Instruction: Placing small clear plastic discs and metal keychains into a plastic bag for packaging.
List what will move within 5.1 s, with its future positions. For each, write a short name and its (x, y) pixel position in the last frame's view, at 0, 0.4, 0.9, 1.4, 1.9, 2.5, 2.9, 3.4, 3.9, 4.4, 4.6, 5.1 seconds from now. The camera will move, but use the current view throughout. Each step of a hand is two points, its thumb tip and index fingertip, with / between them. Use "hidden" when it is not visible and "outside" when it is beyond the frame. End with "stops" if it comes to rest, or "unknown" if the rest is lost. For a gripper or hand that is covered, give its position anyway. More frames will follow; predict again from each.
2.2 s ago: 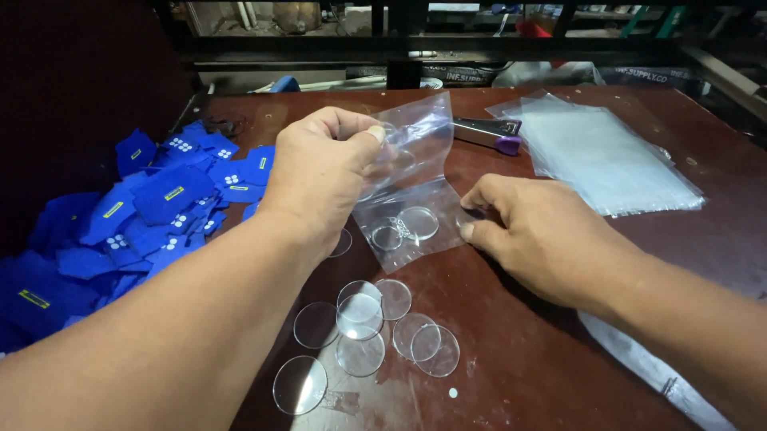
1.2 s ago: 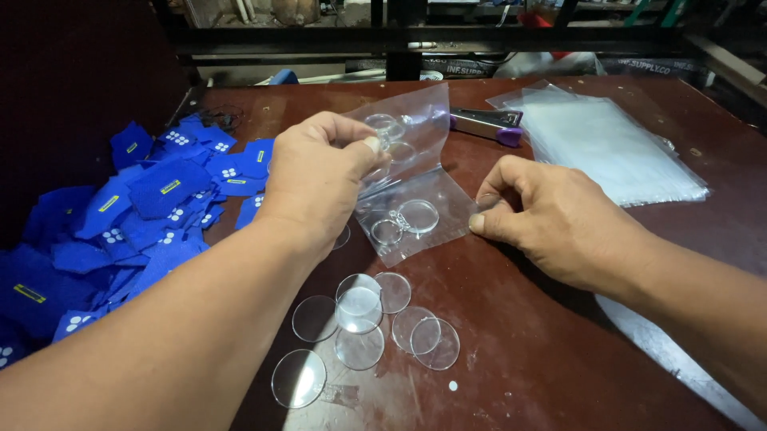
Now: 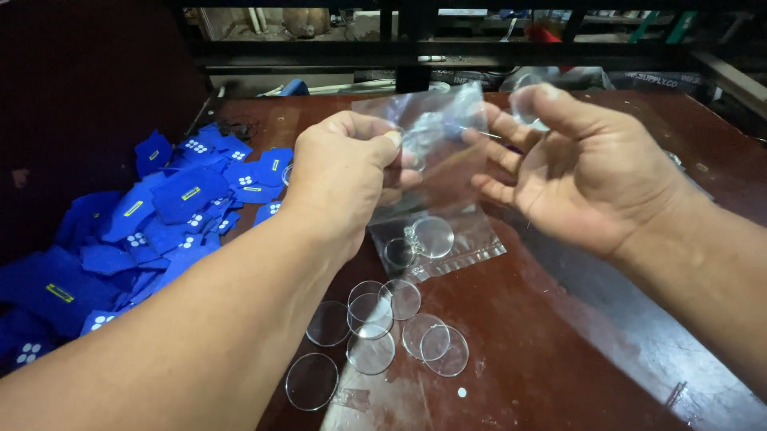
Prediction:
clear plastic bag with keychain: (431, 180) (451, 167) (466, 194) (450, 197) (452, 204) (438, 201) (433, 190) (435, 192) (431, 196) (434, 201) (437, 204) (439, 205)
clear plastic disc: (532, 103) (495, 117) (501, 141) (493, 163) (489, 180) (487, 186) (473, 213) (479, 202) (481, 201) (492, 187) stops
left hand: (391, 143)/(395, 134) (430, 157)/(412, 160) (429, 185)/(430, 186) (400, 161)/(407, 160) (406, 178)/(415, 176) (392, 164)/(396, 158) (385, 154)/(389, 149) (397, 169)/(393, 150) (400, 171)/(392, 155) (405, 165)/(408, 160) (403, 171)/(412, 161) (402, 156)/(414, 154)
right hand: (530, 94)/(524, 102) (492, 110)/(493, 118) (499, 136)/(491, 140) (489, 157)/(490, 165) (488, 171)/(486, 176) (487, 181)/(482, 189) (470, 210)/(460, 214) (482, 202)/(470, 199) (479, 199)/(473, 202) (495, 183)/(492, 179) stops

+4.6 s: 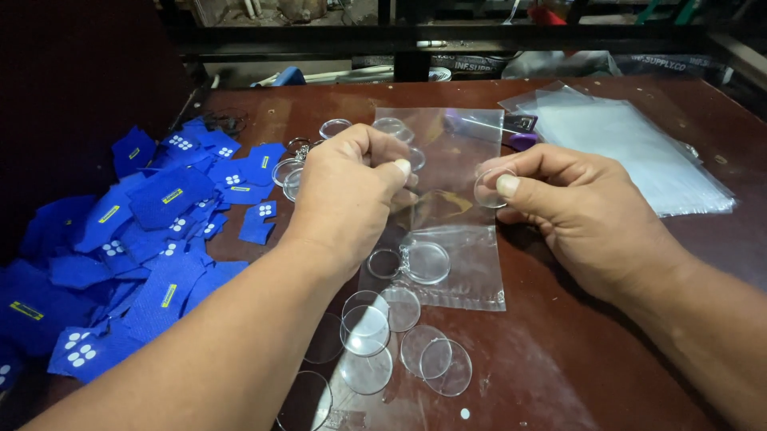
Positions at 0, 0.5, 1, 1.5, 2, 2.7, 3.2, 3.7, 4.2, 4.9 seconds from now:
left hand: (400, 170)/(409, 160) (399, 154)/(412, 152) (403, 161)/(406, 160) (399, 155)/(404, 161) (399, 157)/(404, 161) (398, 158)/(405, 157) (393, 163)/(404, 153) (397, 155)/(404, 158) (395, 157)/(404, 161) (398, 164)/(407, 159)

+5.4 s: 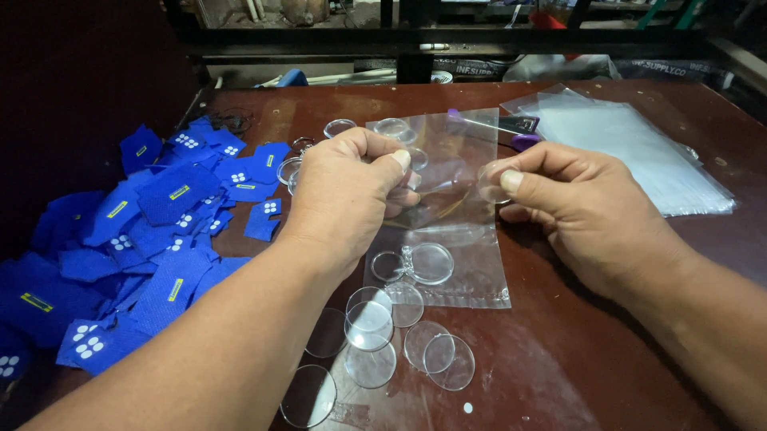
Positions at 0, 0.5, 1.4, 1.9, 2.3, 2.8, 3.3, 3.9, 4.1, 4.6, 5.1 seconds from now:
clear plastic disc: (499, 183) (499, 179) (497, 183) (497, 185) (497, 184) (496, 101) (479, 88) (462, 122) (462, 113) (478, 94) (466, 118)
left hand: (402, 160)/(410, 161) (404, 162)/(409, 162) (408, 163)/(411, 164) (409, 166)/(412, 167) (407, 165)/(412, 166) (411, 167)/(413, 166) (414, 167)/(412, 168) (414, 158)/(417, 166) (407, 149)/(411, 154) (420, 149)/(422, 160) (419, 148)/(428, 160)
right hand: (501, 177)/(500, 180) (503, 171)/(502, 177) (502, 181)/(502, 184) (502, 180)/(501, 184) (499, 180)/(501, 184) (491, 91)/(495, 96) (482, 80)/(483, 87) (456, 116)/(456, 123) (457, 110)/(452, 108) (473, 93)/(477, 90) (449, 110)/(468, 115)

